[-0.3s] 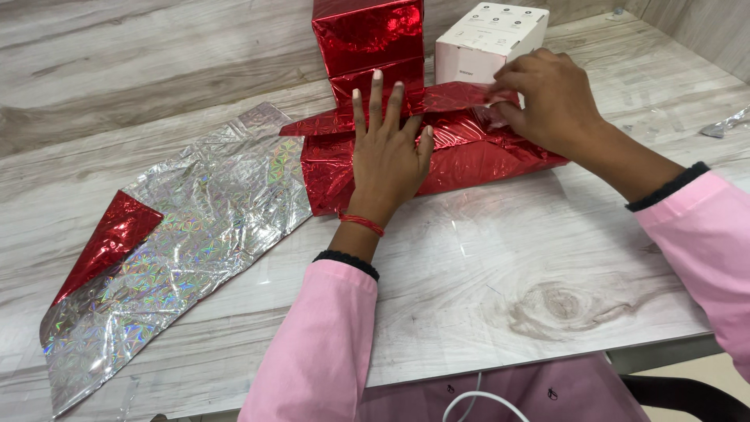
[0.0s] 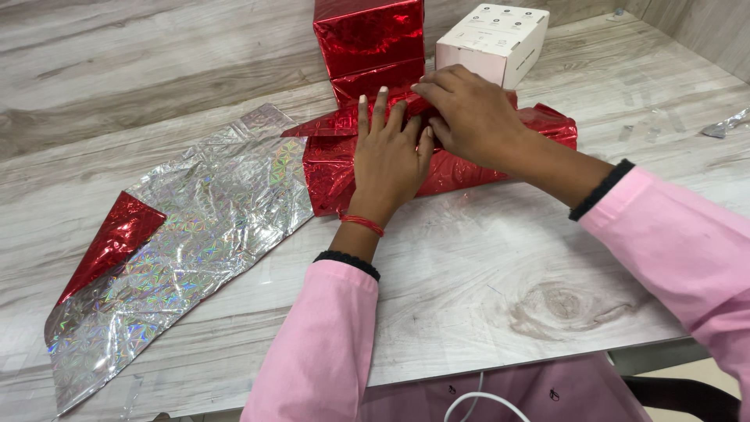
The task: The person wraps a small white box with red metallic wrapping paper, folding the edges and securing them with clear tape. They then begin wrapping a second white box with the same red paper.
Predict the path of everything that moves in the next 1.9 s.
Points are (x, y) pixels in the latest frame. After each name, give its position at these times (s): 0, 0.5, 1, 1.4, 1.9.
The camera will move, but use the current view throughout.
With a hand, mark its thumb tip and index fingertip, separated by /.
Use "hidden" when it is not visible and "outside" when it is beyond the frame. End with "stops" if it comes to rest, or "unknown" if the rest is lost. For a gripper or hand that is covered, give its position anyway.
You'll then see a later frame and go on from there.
left hand: (429, 130)/(417, 116) (422, 125)/(404, 110) (294, 144)/(310, 158) (313, 134)/(318, 132) (301, 149)/(310, 158)
right hand: (435, 121)/(420, 84) (429, 109)/(428, 105) (435, 106)/(431, 104) stops

